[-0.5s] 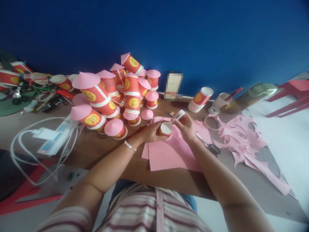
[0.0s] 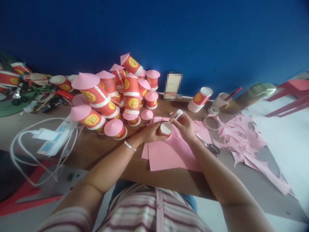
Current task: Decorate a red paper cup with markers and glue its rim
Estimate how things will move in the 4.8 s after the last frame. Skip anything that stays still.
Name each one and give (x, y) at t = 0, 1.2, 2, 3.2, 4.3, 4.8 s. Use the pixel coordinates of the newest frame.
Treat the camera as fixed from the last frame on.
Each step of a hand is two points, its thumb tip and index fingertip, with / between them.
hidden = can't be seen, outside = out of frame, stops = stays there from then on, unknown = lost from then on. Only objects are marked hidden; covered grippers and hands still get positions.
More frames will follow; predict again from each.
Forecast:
small white glue bottle: (177, 115) (175, 115) (167, 120) (168, 119) (171, 118) (171, 118)
left hand: (169, 138)/(170, 122) (160, 121)/(162, 116) (165, 122)/(163, 118) (161, 117)/(164, 113) (159, 124)/(169, 116) (160, 123)/(168, 115)
right hand: (168, 119)/(173, 119) (180, 113)/(178, 115) (169, 119)/(169, 120) (172, 118)/(171, 119) (174, 117)/(173, 119) (175, 117)/(173, 120)

